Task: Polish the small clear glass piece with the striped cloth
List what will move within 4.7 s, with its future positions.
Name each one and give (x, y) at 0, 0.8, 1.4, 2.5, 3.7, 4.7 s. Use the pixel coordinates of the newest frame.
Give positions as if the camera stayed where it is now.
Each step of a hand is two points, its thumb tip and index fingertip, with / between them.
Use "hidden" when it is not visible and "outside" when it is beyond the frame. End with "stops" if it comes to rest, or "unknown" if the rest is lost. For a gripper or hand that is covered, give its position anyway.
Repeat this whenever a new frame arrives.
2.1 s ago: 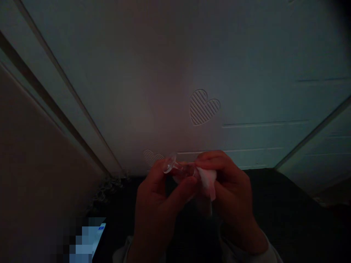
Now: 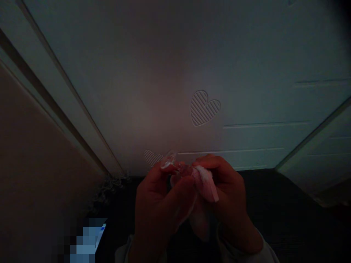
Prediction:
pink and white striped cloth: (202, 194) (198, 188) (197, 189) (194, 193) (192, 202) (193, 208)
left hand: (191, 175)/(184, 171) (177, 166)/(175, 171) (176, 166)/(178, 172) (176, 166)/(178, 171) (181, 167)/(177, 169) (176, 162)/(177, 169)
right hand: (195, 175)/(193, 174) (195, 174)/(188, 172) (193, 173)/(188, 172) (192, 173)/(181, 164) (188, 173)/(185, 167) (190, 170)/(188, 168)

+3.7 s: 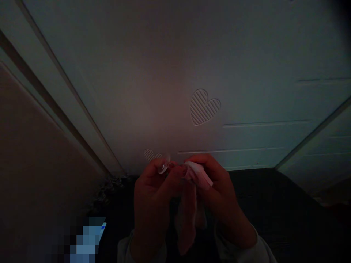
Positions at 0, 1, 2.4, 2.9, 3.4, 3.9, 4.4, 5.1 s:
pink and white striped cloth: (190, 201) (192, 206) (195, 204) (198, 206) (201, 207) (195, 201) (193, 205) (187, 198)
left hand: (180, 166)/(176, 168) (175, 162)/(176, 168) (174, 162)/(167, 165) (174, 161)/(169, 167) (174, 164)/(170, 159) (173, 162)/(168, 155) (172, 160)/(166, 153) (173, 162)/(170, 156)
right hand: (187, 173)/(184, 167) (189, 169)/(187, 167) (189, 166)/(185, 162) (188, 166)/(187, 164) (190, 164)/(187, 161) (188, 166)/(190, 167) (186, 169)/(190, 170) (191, 172)/(190, 185)

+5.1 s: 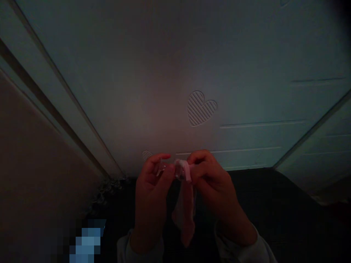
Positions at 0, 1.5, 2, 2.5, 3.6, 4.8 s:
pink and white striped cloth: (186, 200) (192, 200) (192, 198) (193, 195) (192, 200) (192, 195)
right hand: (189, 173)/(189, 187) (189, 171)/(182, 178) (186, 169)/(177, 167) (189, 171)/(188, 176) (187, 168)/(183, 168) (188, 168)/(178, 166)

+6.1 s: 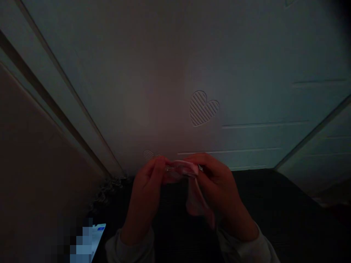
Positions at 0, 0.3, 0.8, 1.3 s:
left hand: (165, 155)/(172, 170) (166, 158)/(173, 158) (167, 159)/(173, 156) (168, 159)/(175, 156)

